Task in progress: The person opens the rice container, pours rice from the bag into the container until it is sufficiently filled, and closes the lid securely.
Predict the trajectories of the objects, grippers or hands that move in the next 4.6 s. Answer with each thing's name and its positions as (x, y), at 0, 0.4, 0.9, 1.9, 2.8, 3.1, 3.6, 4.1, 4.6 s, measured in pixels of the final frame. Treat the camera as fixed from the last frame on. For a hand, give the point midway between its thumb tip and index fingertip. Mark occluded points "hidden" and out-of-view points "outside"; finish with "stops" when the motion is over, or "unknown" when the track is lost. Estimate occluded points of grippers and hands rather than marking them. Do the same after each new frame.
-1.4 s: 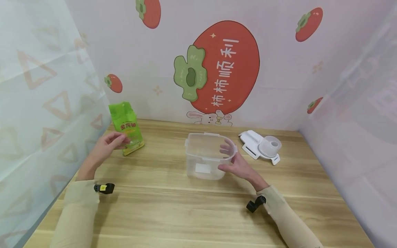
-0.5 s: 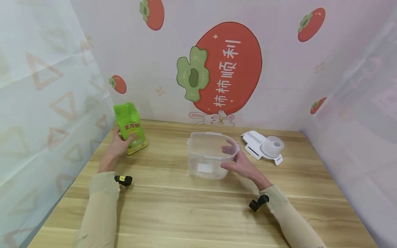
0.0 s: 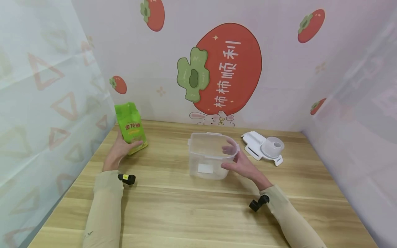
green rice bag: (131, 128) (130, 127) (129, 126) (144, 120) (170, 127) (174, 129) (183, 131) (186, 132) (188, 133)
left hand: (136, 134) (138, 136) (136, 136) (147, 135) (161, 138) (165, 139) (172, 140) (174, 138) (176, 138)

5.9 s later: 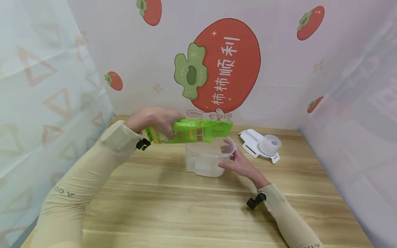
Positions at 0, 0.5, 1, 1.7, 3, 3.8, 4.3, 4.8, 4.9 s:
green rice bag: (189, 132) (191, 131) (192, 131) (193, 132) (197, 133) stops

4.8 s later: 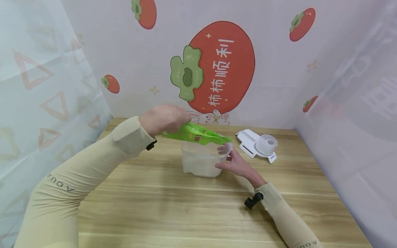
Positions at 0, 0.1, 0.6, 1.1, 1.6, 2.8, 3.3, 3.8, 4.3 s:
left hand: (174, 130) (174, 130) (177, 132) (175, 131) (182, 127) (184, 123) (185, 124) (185, 127) (188, 126)

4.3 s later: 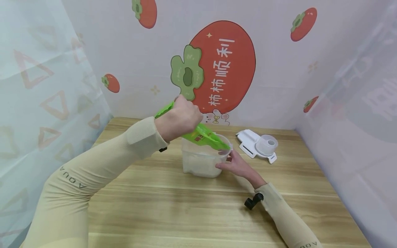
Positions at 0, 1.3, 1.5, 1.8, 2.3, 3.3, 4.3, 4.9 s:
green rice bag: (198, 132) (183, 137) (182, 139) (179, 137) (166, 137) (145, 146) (140, 153) (138, 152)
left hand: (188, 126) (175, 135) (176, 139) (172, 139) (159, 140) (139, 142) (133, 150) (165, 149)

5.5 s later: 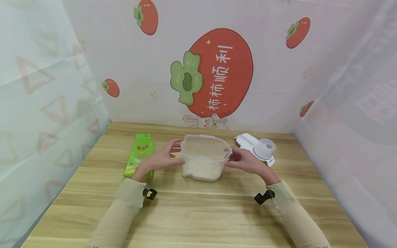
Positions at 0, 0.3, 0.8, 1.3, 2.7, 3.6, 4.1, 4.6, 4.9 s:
white container lid with clear cup: (256, 148) (256, 148) (256, 148) (252, 148) (252, 148) (254, 149) (249, 142) (242, 134) (236, 135)
left hand: (184, 151) (188, 152) (191, 152) (192, 153) (192, 154) stops
right hand: (225, 161) (229, 158) (243, 148) (255, 142) (260, 143) (262, 141) (259, 134) (255, 125) (250, 124)

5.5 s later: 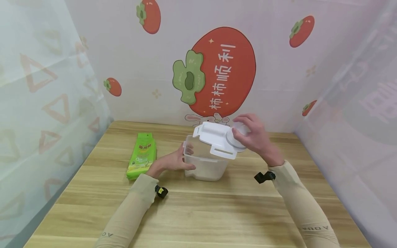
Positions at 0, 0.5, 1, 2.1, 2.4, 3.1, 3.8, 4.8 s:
white container lid with clear cup: (221, 139) (208, 145) (207, 146) (207, 148) (207, 148) (208, 147) stops
left hand: (193, 158) (196, 158) (198, 156) (197, 156) (197, 156) (182, 147) (194, 145) (205, 149)
right hand: (234, 127) (220, 132) (217, 134) (216, 136) (216, 137) (224, 134) (227, 142) (225, 154)

